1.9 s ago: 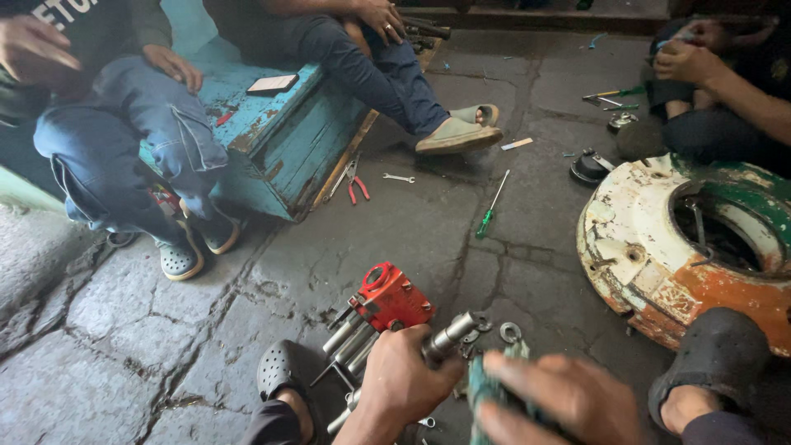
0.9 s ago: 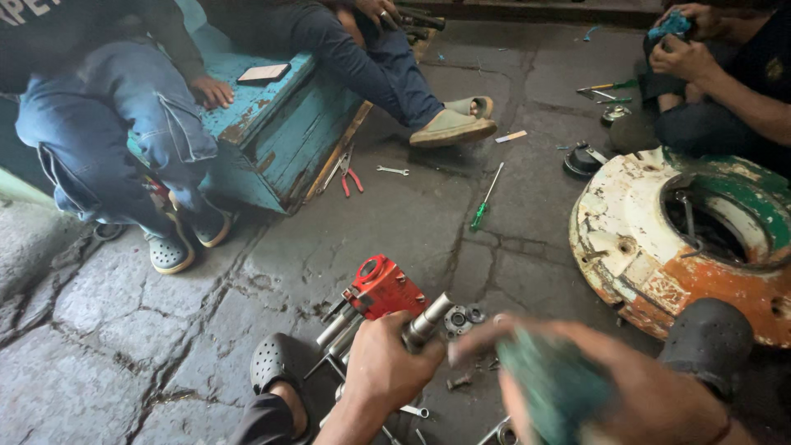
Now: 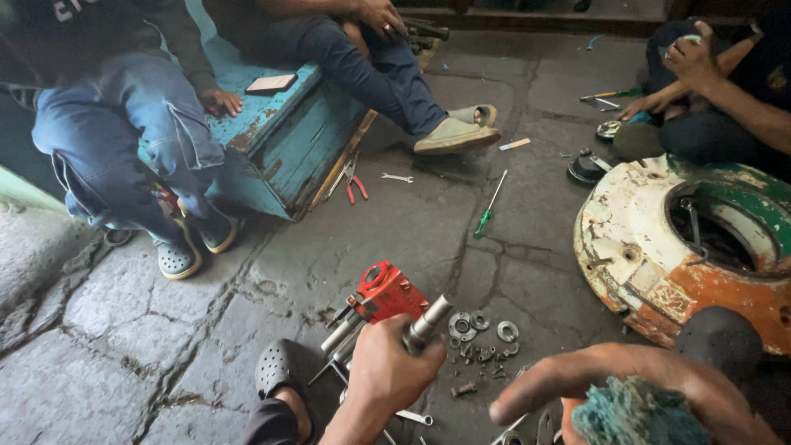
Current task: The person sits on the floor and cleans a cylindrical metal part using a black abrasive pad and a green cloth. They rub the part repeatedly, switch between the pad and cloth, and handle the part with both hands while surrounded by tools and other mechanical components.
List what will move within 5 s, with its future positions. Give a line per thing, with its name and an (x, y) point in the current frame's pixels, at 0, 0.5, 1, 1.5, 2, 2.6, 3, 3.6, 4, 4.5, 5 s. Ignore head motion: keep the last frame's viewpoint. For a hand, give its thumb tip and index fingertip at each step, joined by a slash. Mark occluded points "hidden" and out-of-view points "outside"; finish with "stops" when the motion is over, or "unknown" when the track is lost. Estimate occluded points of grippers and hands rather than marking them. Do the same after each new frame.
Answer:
stepped metal shaft: (423, 328) (424, 334) (423, 328) (418, 324) (412, 318) (412, 321) (412, 317) (409, 314) (408, 314) (405, 315) (410, 311)
green cloth wad: (637, 414) (627, 418) (616, 418) (629, 404) (639, 413) (728, 432) (712, 415) (683, 427) (516, 380) (490, 327) (514, 365)
left hand: (441, 342)/(419, 347) (438, 345)/(419, 343) (441, 342)/(418, 349) (439, 335)/(418, 337) (436, 328)/(418, 326) (439, 335)/(415, 330) (437, 330)/(414, 330) (437, 323)/(419, 317) (436, 321)/(417, 326) (432, 319)/(414, 324) (441, 317)/(424, 322)
right hand: (669, 361)/(530, 387) (659, 361)/(517, 384) (665, 419)/(509, 377) (710, 432)/(515, 378) (704, 428)/(514, 363) (775, 408)/(564, 387) (787, 421)/(555, 410) (747, 421)/outside (573, 423)/(470, 332) (486, 358)/(491, 295) (528, 400)/(517, 347)

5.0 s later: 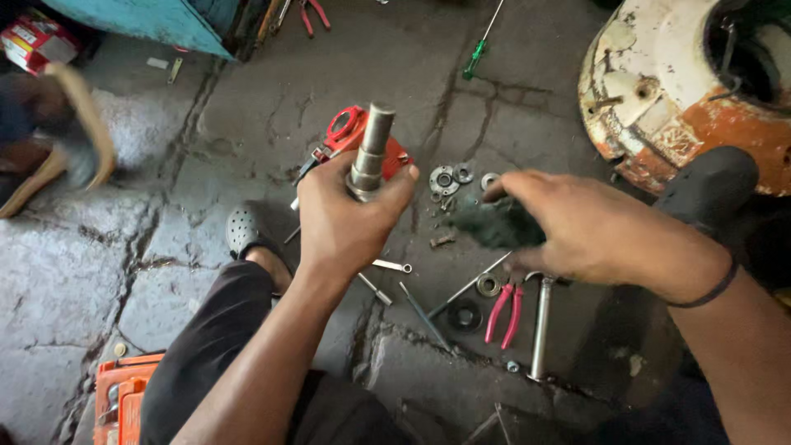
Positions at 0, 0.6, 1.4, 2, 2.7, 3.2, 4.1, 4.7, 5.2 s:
stepped metal shaft: (367, 167) (357, 171) (363, 191) (388, 207) (418, 209) (434, 212) (413, 212) (427, 217) (436, 217)
green cloth wad: (497, 224) (404, 291) (404, 291) (404, 291) (404, 291) hidden hidden hidden hidden
black abrasive pad: hidden (580, 184) (465, 136) (502, 139) (443, 193) (452, 193) (498, 150) (464, 187) (474, 167)
left hand: (406, 172)/(387, 179) (402, 172)/(383, 181) (413, 183)/(395, 202) (438, 212)/(422, 229) (461, 222)/(442, 234) (463, 224)/(454, 240) (457, 230)/(439, 242) (462, 236)/(439, 250) (486, 245)/(435, 237)
right hand: (505, 258)/(498, 202) (576, 92)/(538, 131) (471, 125)/(467, 95) (475, 156)/(481, 114) (443, 199)/(432, 172) (446, 202)/(432, 171) (488, 170)/(486, 144) (452, 194)/(448, 165) (480, 168)/(454, 129)

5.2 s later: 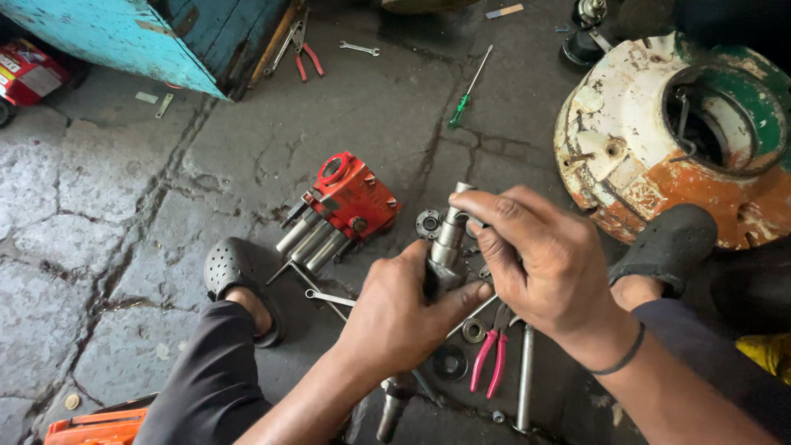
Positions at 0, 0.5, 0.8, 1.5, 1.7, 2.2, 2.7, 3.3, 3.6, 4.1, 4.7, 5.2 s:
stepped metal shaft: (440, 266) (437, 263) (440, 261) (419, 261) (418, 262) (428, 262) (431, 263) (426, 268) (431, 266) stops
black abrasive pad: (477, 225) (464, 237) (461, 235) (509, 233) (529, 207) (474, 240) (478, 235) (494, 230) (530, 202) (497, 217) (504, 216) (492, 227)
left hand: (486, 294)/(438, 284) (474, 293)/(430, 273) (469, 287)/(440, 268) (461, 284)/(443, 273) (458, 288)/(444, 274) (459, 292)/(454, 278) (462, 291)/(454, 280) (467, 297)/(460, 285) (463, 305)/(456, 288) (458, 308)/(451, 293) (461, 311)/(454, 305) (464, 313)/(455, 307)
right hand: (482, 225)/(462, 193) (468, 241)/(445, 204) (469, 237)/(446, 203) (495, 226)/(478, 194) (504, 209)/(515, 185) (467, 236)/(464, 216) (473, 235)/(461, 213) (493, 231)/(485, 209) (510, 207)/(516, 191) (485, 223)/(489, 203) (472, 222)/(476, 204) (470, 232)/(473, 209)

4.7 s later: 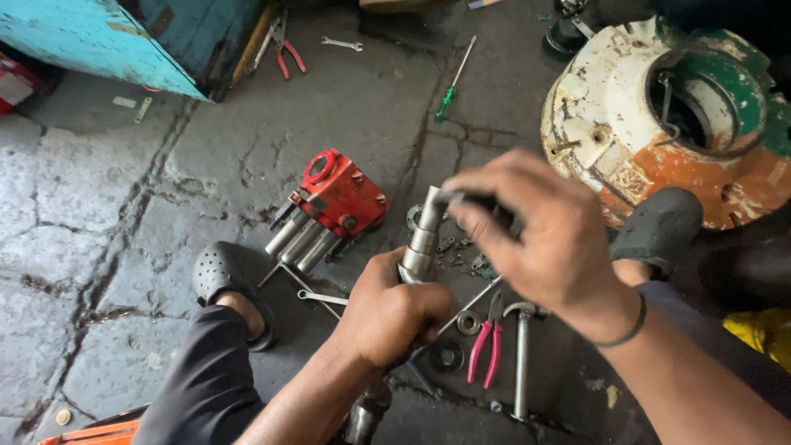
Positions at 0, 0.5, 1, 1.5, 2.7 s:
black abrasive pad: (480, 206) (469, 218) (468, 216) (472, 202) (475, 201)
right hand: (449, 215)/(451, 196) (448, 224)/(449, 202) (444, 223)/(453, 204) (449, 218)/(457, 200) (463, 194)/(473, 178)

